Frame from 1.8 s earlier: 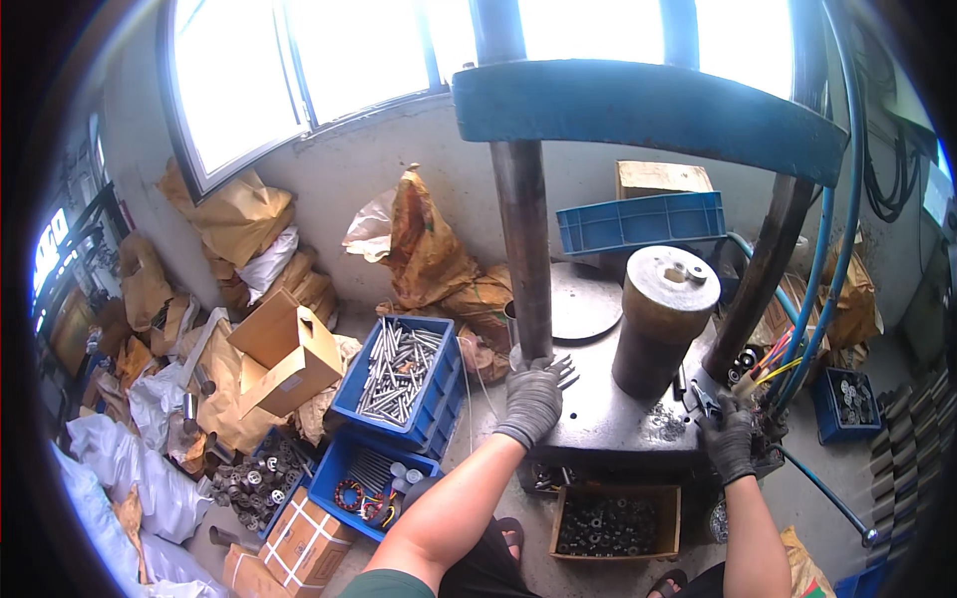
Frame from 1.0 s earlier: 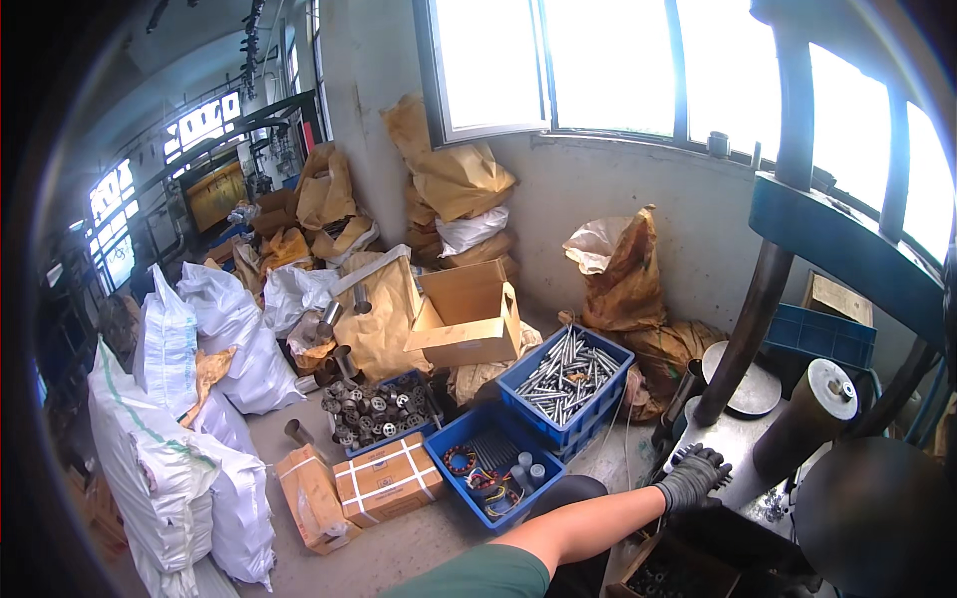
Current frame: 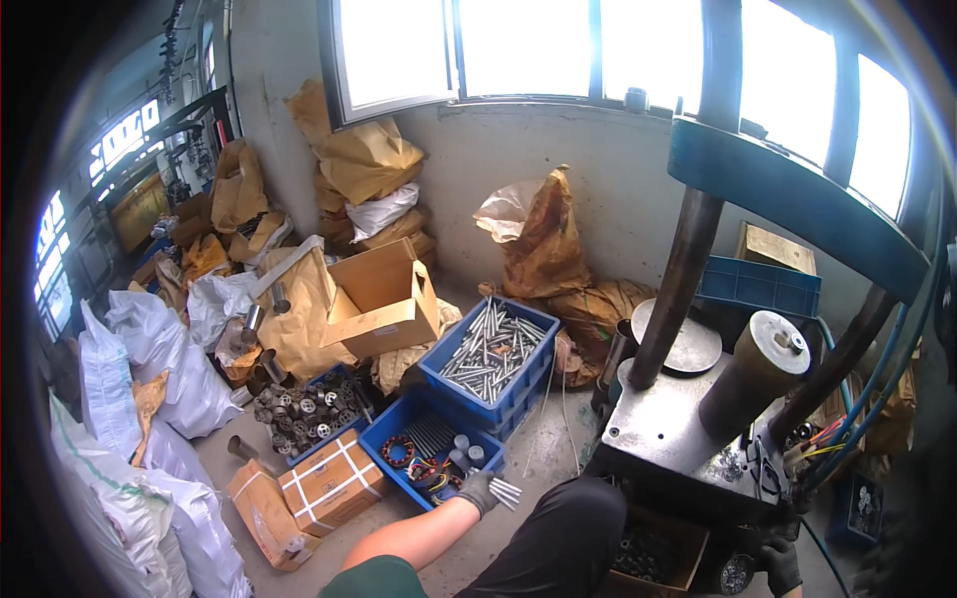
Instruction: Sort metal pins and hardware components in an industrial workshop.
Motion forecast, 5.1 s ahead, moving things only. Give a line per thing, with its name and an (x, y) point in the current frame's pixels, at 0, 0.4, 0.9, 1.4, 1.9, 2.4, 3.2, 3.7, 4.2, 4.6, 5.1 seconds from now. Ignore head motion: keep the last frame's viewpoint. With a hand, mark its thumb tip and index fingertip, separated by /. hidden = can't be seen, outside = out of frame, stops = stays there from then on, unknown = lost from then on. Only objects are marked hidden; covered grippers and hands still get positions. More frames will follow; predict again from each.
small bunch of steel pins: (504, 492) (475, 402) hidden hidden hidden hidden hidden hidden hidden hidden hidden
left hand: (493, 467)/(497, 467) (475, 392)/(484, 390) (538, 428)/(545, 432) (671, 382)/(677, 374) (647, 375)/(646, 370) (625, 359)/(627, 358) (620, 362)/(623, 359) (623, 345)/(614, 335) (622, 333)/(621, 330) (608, 348)/(607, 347) (624, 375)/(625, 374)
right hand: (762, 550)/(758, 546) (764, 554)/(759, 554) (760, 557)/(756, 551) outside outside outside outside outside outside outside outside

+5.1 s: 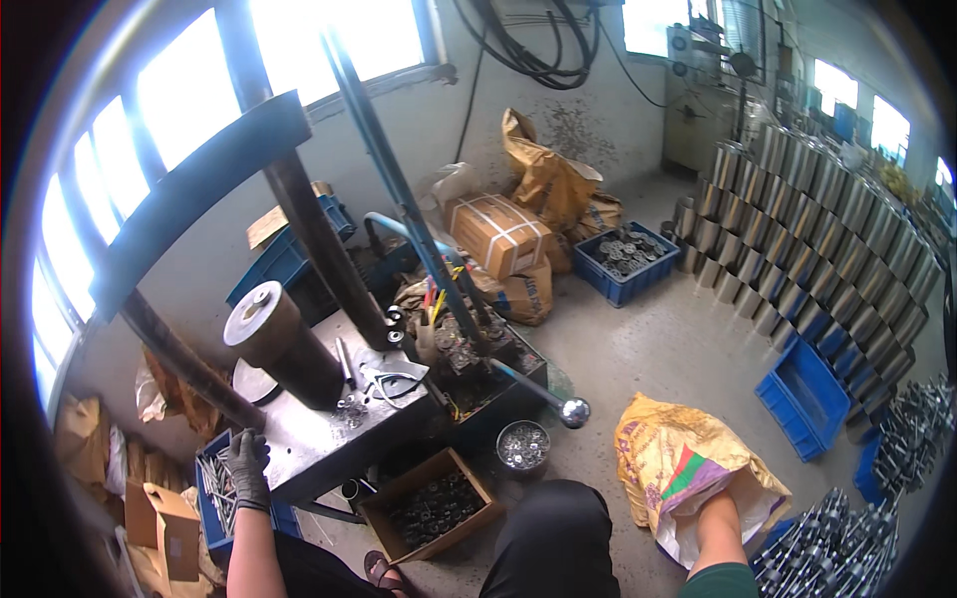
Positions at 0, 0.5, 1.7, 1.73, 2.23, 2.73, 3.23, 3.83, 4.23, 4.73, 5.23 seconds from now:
handful of steel pins: hidden hidden (266, 441) (269, 438) (288, 438) (294, 432) stops
metal pliers: (390, 381) (390, 381) (390, 381) (390, 381) (390, 381) (383, 381) (402, 376) (399, 349) (436, 380) (459, 394) (465, 408)
steel pin: hidden hidden hidden hidden hidden hidden hidden (265, 431) (302, 422) (356, 408) (359, 401)
left hand: (248, 433)/(252, 430) (251, 436)/(256, 433) (294, 418)/(300, 418) (292, 417)/(298, 417) (295, 417)/(298, 414) (292, 430)/(290, 411) (296, 442)/(297, 426) (255, 432)/(248, 419) (290, 426)/(288, 422) (344, 418)/(347, 411) (350, 411)/(348, 410)
right hand: (664, 496)/(676, 483) (692, 481)/(702, 470) (300, 458)/(298, 455) (296, 449)/(295, 447) (319, 440)/(298, 432) (382, 411)/(362, 412) (390, 391)/(389, 372) (379, 361)/(388, 348) (412, 358)/(406, 356) (418, 383)/(422, 375) (427, 398)/(428, 388)

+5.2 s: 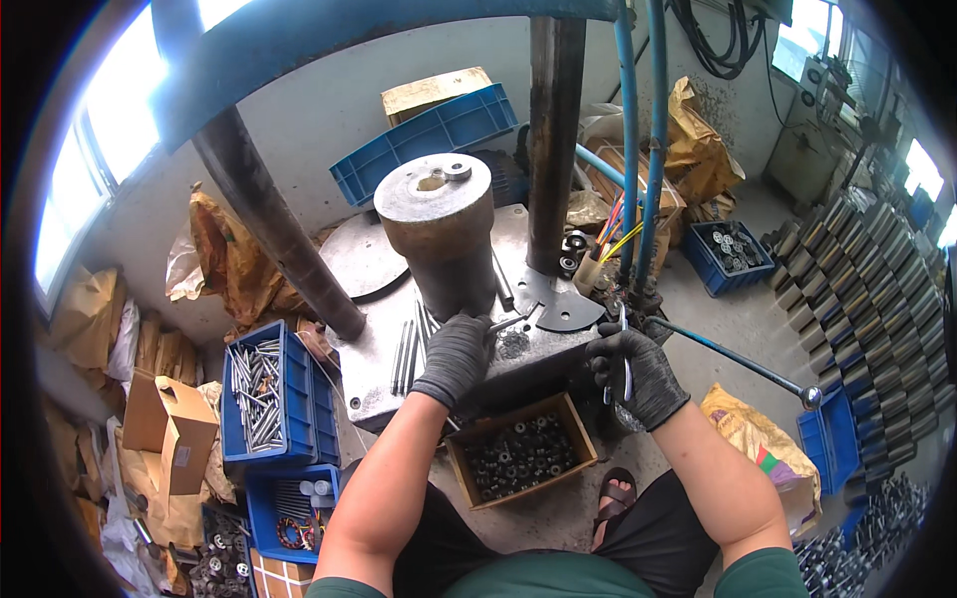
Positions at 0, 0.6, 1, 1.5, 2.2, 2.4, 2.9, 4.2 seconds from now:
metal pliers: (624, 359) (521, 393) (552, 383) (529, 372) (522, 372) (528, 372) (563, 358) (531, 396)
steel pin: (504, 324) (486, 318) (470, 313) (462, 332) (465, 334) (471, 335) (513, 354) (511, 365)
left hand: (491, 334)/(486, 331) (484, 335)/(476, 329) (486, 331)/(485, 328) (485, 353)/(494, 359) (488, 353)/(488, 364) (492, 357)/(494, 359) (495, 369)/(502, 350) (483, 378)/(506, 352)
right hand: (611, 342)/(605, 330) (534, 409)/(531, 386) (532, 351)/(525, 337) (560, 394)/(533, 349) (557, 389)/(533, 356) (564, 384)/(538, 354) (576, 381)/(562, 350) (545, 418)/(527, 381)

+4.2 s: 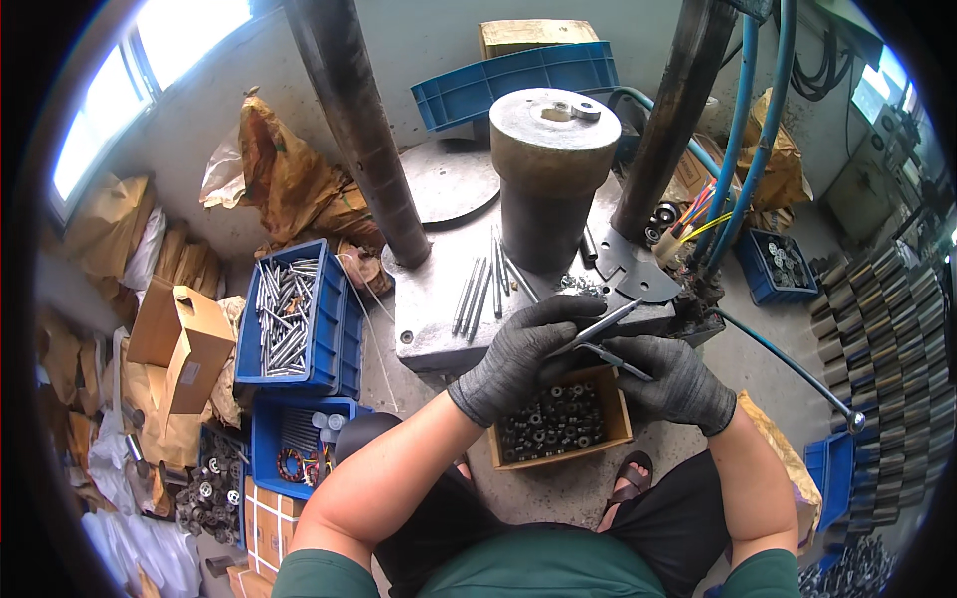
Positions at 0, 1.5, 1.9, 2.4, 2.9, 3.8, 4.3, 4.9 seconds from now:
metal pliers: (615, 360) (557, 320) (567, 311) hidden hidden (613, 322) (593, 327) (613, 317)
steel pin: (601, 324) (482, 262) (485, 261) (552, 274) (615, 288) (525, 280) (524, 285) (553, 288)
left hand: (572, 332)/(595, 309) (498, 279)/(507, 258) (504, 277)/(510, 257) (601, 295)/(597, 273) (620, 311)/(624, 287) (560, 309)/(558, 310) (549, 307)/(550, 311) (549, 308)/(557, 297)
right hand: (617, 386)/(606, 344) (577, 328)/(570, 303) (578, 338)/(575, 329) (660, 289)/(662, 268) (651, 315)/(645, 296) (621, 361)/(609, 301) (631, 347)/(605, 307) (630, 337)/(618, 304)

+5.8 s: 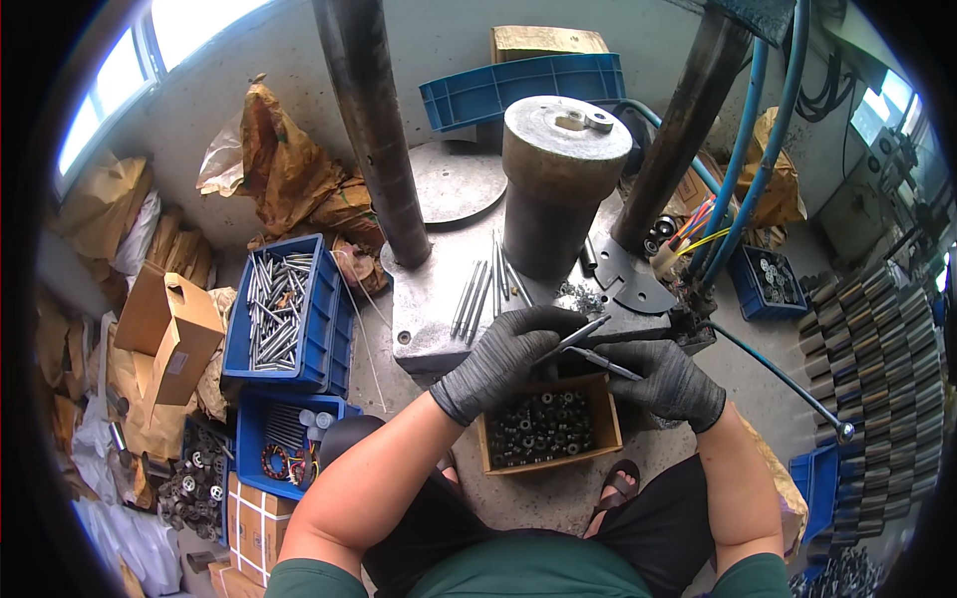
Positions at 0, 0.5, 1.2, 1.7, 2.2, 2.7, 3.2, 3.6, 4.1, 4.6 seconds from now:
metal pliers: (603, 362) (598, 363) (590, 368) (626, 336) (623, 308) (574, 340) (566, 341) (569, 346) (599, 333) (633, 318)
steel pin: (576, 336) (566, 339) (580, 326) (519, 270) (445, 253) (453, 255) (437, 276) stops
steel pin: hidden hidden hidden hidden (463, 300) (463, 300) (451, 281) (449, 281) (438, 265) (540, 289)
left hand: (559, 339)/(581, 321) (545, 350)/(576, 324) (543, 332)/(574, 316) (478, 303)/(483, 265) (422, 284)/(428, 272) (454, 294)/(446, 276) (450, 297)/(443, 275) (441, 296)/(434, 269) (445, 270)/(440, 251) (546, 319)/(549, 303)
right hand: (611, 389)/(592, 350) (609, 392)/(591, 351) (595, 400)/(579, 356) (615, 372)/(605, 349) (615, 329)/(615, 311) (592, 350)/(588, 331) (583, 343)/(579, 324) (585, 345)/(585, 338) (590, 342)/(593, 336) (603, 331)/(606, 322)

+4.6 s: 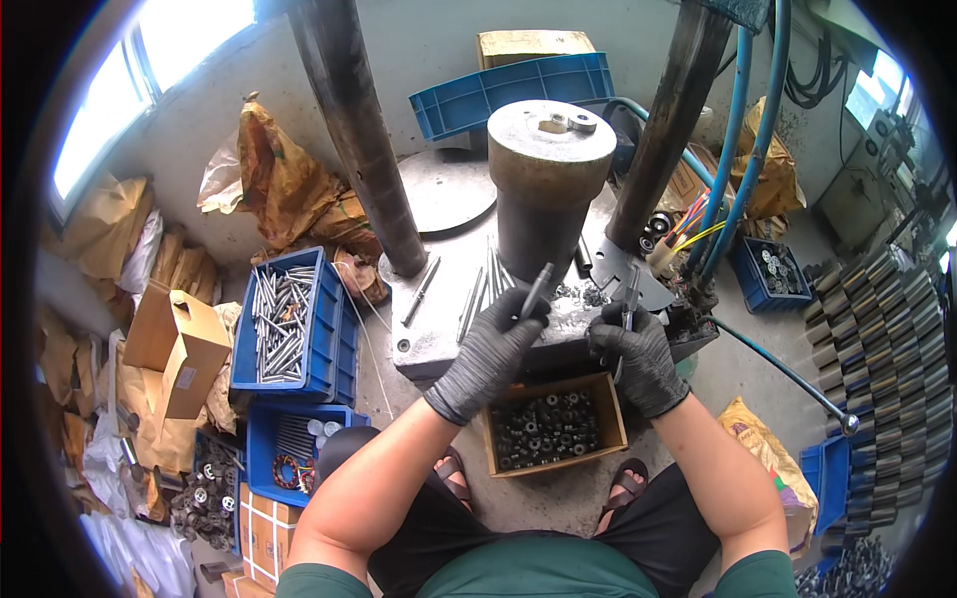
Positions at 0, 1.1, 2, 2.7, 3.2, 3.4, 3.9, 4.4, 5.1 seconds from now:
metal pliers: (628, 317) (590, 330) (606, 318) (571, 344) (616, 323) (620, 334) (603, 360) (591, 367) (593, 353)
steel pin: (534, 293) (546, 314) (503, 299) (499, 296) (551, 310) (556, 322) (573, 336) (563, 338) (536, 310)
left hand: (540, 322)/(543, 306) (559, 351)/(557, 345) (535, 329)/(535, 327) (527, 327)/(535, 326) (536, 331)/(541, 308) (542, 336)/(546, 316) (545, 342)/(560, 324) (529, 355)/(556, 331) (519, 327)/(544, 297)
right hand: (598, 332)/(601, 322) (581, 343)/(584, 309) (612, 354)/(607, 300) (607, 371)/(582, 331) (623, 343)/(619, 307) (628, 353)/(621, 321) (614, 386)/(594, 350) (600, 391)/(583, 354) (589, 382)/(575, 350)

